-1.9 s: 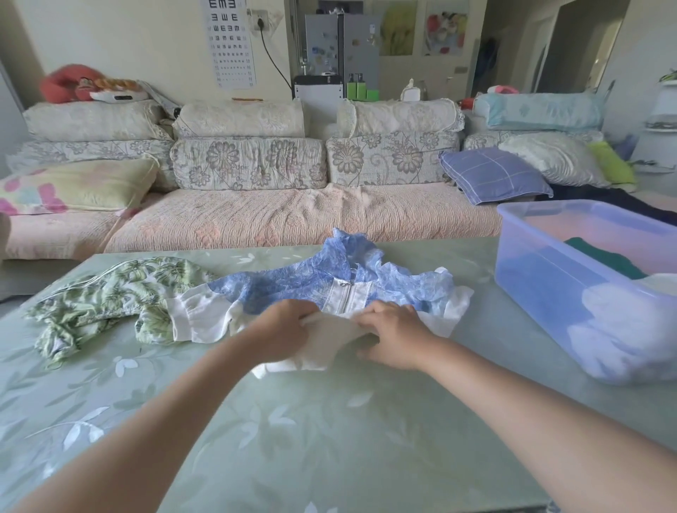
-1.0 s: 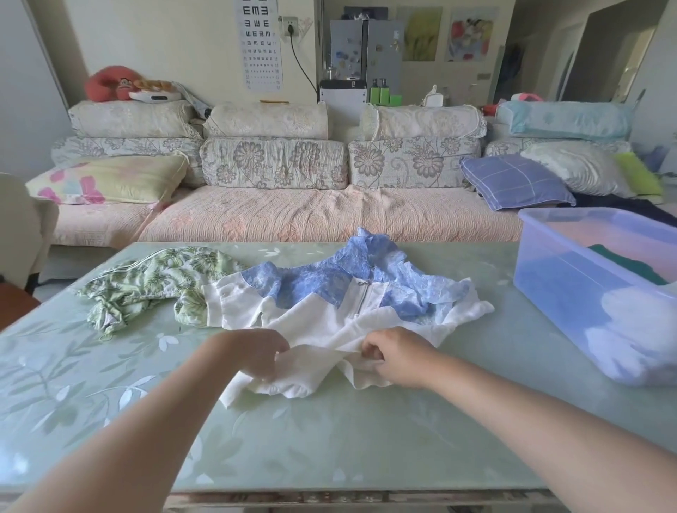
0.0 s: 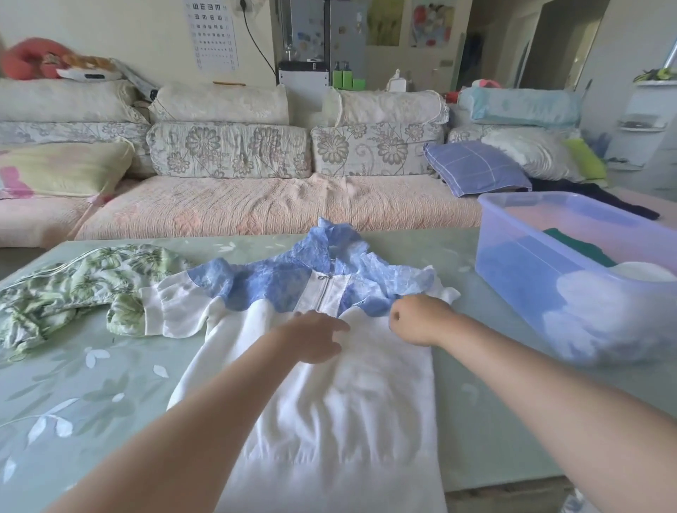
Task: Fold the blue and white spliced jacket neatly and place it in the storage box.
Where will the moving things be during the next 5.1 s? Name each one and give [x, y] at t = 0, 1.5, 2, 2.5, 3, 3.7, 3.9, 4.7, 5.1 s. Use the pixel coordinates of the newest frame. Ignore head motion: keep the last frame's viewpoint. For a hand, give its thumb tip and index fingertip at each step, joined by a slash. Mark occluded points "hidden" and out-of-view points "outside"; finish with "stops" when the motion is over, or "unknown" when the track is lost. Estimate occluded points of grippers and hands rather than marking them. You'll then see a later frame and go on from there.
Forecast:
blue and white jacket: [344, 360] [384, 284] [409, 286] [348, 293] [321, 292] [344, 291] [336, 293] [319, 283] [318, 276]
left hand: [338, 342]/[350, 320] [438, 288]/[443, 283] [433, 277]/[437, 282] [353, 289]/[347, 281] [351, 283]/[351, 269] [346, 271]/[354, 262] [322, 261]/[327, 249] [307, 245]/[304, 253] [303, 253]/[299, 249]
right hand: [399, 319]/[405, 330] [458, 284]/[445, 277] [489, 283]/[482, 284] [398, 287]/[370, 269] [385, 299]/[376, 274] [410, 297]/[397, 287] [425, 285]/[423, 280] [358, 251]/[348, 248] [380, 279]/[362, 281]

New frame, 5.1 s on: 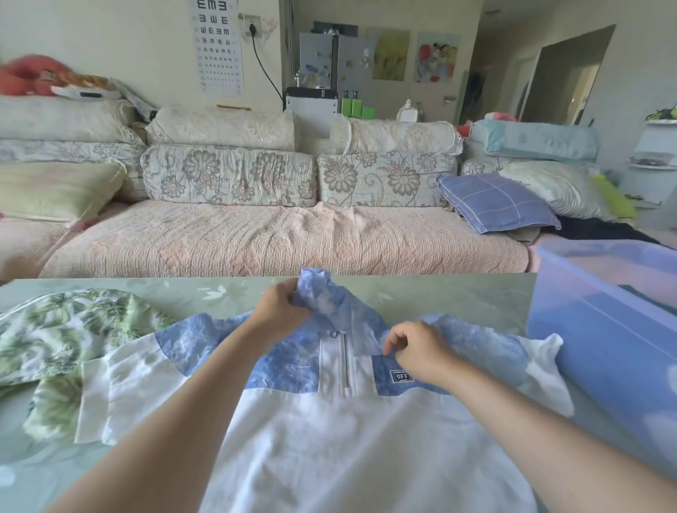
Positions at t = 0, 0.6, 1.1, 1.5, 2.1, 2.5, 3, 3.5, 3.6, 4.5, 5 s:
blue and white jacket: [344, 407] [349, 426] [363, 450] [354, 473] [359, 482] [349, 470] [350, 465] [347, 458] [351, 462] [338, 447] [338, 447]
left hand: [309, 315]/[303, 307] [323, 329]/[290, 305] [327, 430]/[358, 430] [279, 430]/[319, 384] [308, 395]/[320, 399] [295, 444]/[318, 443] [283, 398]/[267, 388] [258, 401]/[254, 385] [247, 374]/[255, 350] [330, 349]/[316, 319] [250, 337]/[245, 320]
right hand: [411, 353]/[388, 356] [390, 356]/[389, 300] [413, 358]/[382, 307] [434, 418]/[391, 400] [394, 402]/[390, 406] [410, 409]/[403, 421] [401, 406]/[429, 415] [420, 402]/[442, 376] [420, 373]/[437, 340] [355, 358]/[366, 324] [316, 375]/[315, 339]

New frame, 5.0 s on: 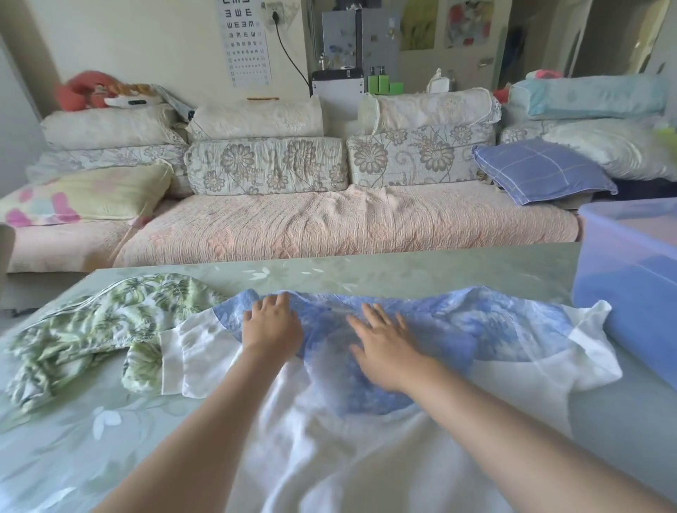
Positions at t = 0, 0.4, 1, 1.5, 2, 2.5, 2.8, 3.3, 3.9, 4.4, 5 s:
blue and white jacket: [365, 407] [375, 402] [357, 416] [344, 423] [379, 408] [396, 407] [405, 409] [395, 407] [379, 412] [389, 409] [384, 412]
left hand: [291, 310]/[286, 296] [178, 359]/[143, 354] [158, 327]/[158, 328] [298, 300]/[281, 265] [299, 314]/[313, 283] [340, 319]/[332, 296] [342, 321]/[334, 297] [337, 317]/[329, 291] [283, 380]/[295, 337] [324, 304]/[339, 283] [328, 292]/[337, 280]
right hand: [353, 342]/[350, 310] [261, 377]/[255, 346] [250, 390]/[255, 351] [300, 263]/[289, 284] [390, 323]/[391, 306] [441, 311]/[441, 306] [451, 318]/[459, 300] [433, 301]/[419, 274] [395, 320]/[384, 297] [406, 317]/[405, 294] [390, 321]/[382, 290]

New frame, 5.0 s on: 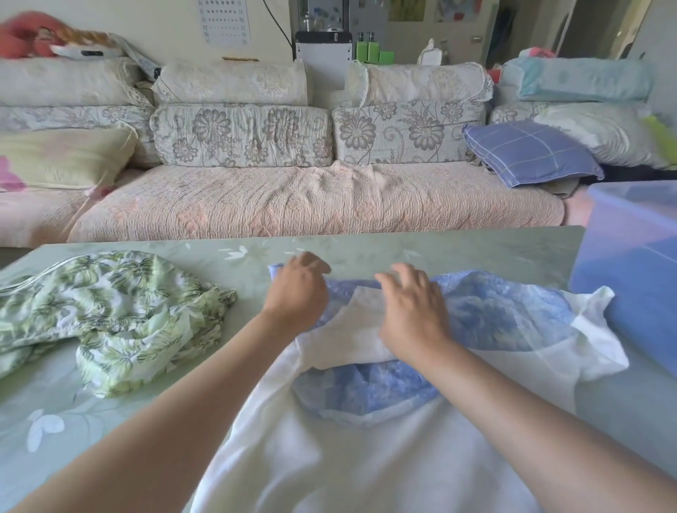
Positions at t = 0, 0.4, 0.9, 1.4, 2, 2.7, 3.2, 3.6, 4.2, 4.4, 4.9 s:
blue and white jacket: [381, 407] [387, 409] [417, 398] [413, 409] [411, 403] [393, 393] [383, 397] [382, 404] [382, 404] [382, 404] [380, 427]
left hand: [319, 274]/[329, 262] [341, 351]/[329, 306] [444, 310]/[448, 291] [512, 348]/[512, 324] [405, 308]/[416, 308] [428, 306]/[422, 288] [405, 301]/[399, 293] [389, 323]/[376, 293] [274, 419]/[244, 368] [241, 448]/[211, 411] outside
right hand: [389, 308]/[380, 274] [362, 345]/[370, 308] [549, 325]/[530, 314] [587, 332]/[580, 326] [459, 299]/[451, 286] [434, 301]/[431, 269] [433, 300]/[443, 276] [417, 334]/[418, 301] [290, 446]/[290, 378] [293, 478]/[291, 396] [302, 475]/[290, 413]

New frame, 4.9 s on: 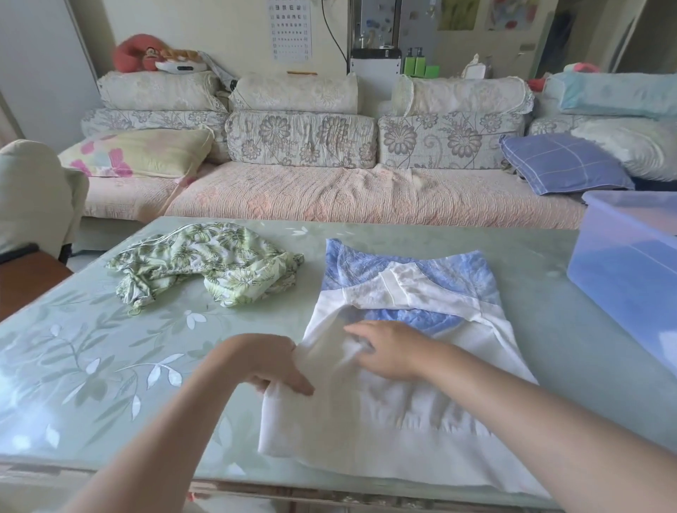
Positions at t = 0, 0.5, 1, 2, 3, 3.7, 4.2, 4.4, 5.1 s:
blue and white jacket: [402, 365] [398, 349] [408, 354] [427, 353] [428, 359] [430, 362] [427, 370] [424, 363] [429, 355]
left hand: [313, 392]/[302, 378] [335, 274]/[326, 281] [375, 273]/[369, 272] [427, 299]/[415, 264] [380, 341]/[366, 323] [404, 425]/[413, 372] [395, 375]/[404, 332] [401, 327]/[402, 319] [424, 285]/[424, 266]
right hand: [355, 350]/[346, 323] [375, 294]/[366, 276] [381, 280]/[373, 280] [438, 268]/[433, 233] [404, 303]/[400, 289] [464, 333]/[443, 339] [438, 348]/[414, 355] [453, 296]/[441, 295] [435, 273]/[428, 261]

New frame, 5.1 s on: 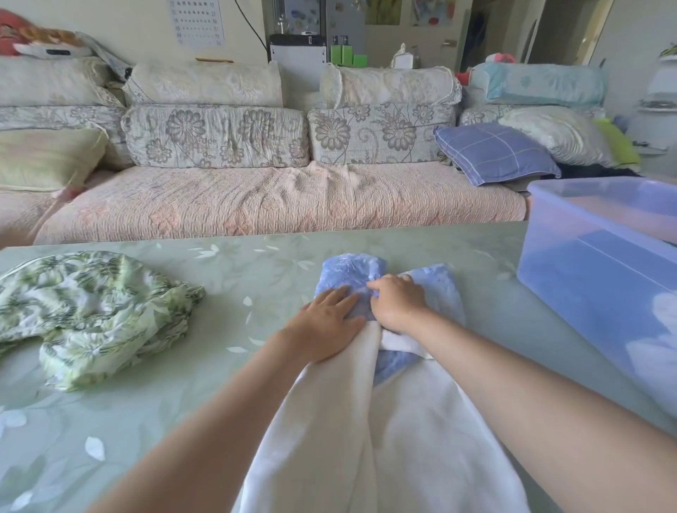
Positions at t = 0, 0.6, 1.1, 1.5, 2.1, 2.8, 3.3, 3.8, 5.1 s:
blue and white jacket: [381, 381] [372, 377] [377, 373] [358, 372] [343, 380] [345, 424] [347, 440] [335, 448] [321, 418]
left hand: [360, 315]/[360, 288] [347, 317]/[326, 294] [363, 318]/[355, 286] [315, 243]/[331, 261] [318, 290]/[327, 292] [305, 368]/[326, 361] [341, 505]/[348, 491] outside/[275, 487] [320, 368]/[305, 321]
right hand: [374, 294]/[365, 279] [363, 294]/[352, 273] [415, 305]/[421, 302] [331, 274]/[328, 279] [312, 323]/[309, 310] [368, 445]/[389, 413] [369, 455]/[357, 378] [359, 502]/[334, 417] [311, 406]/[327, 316]

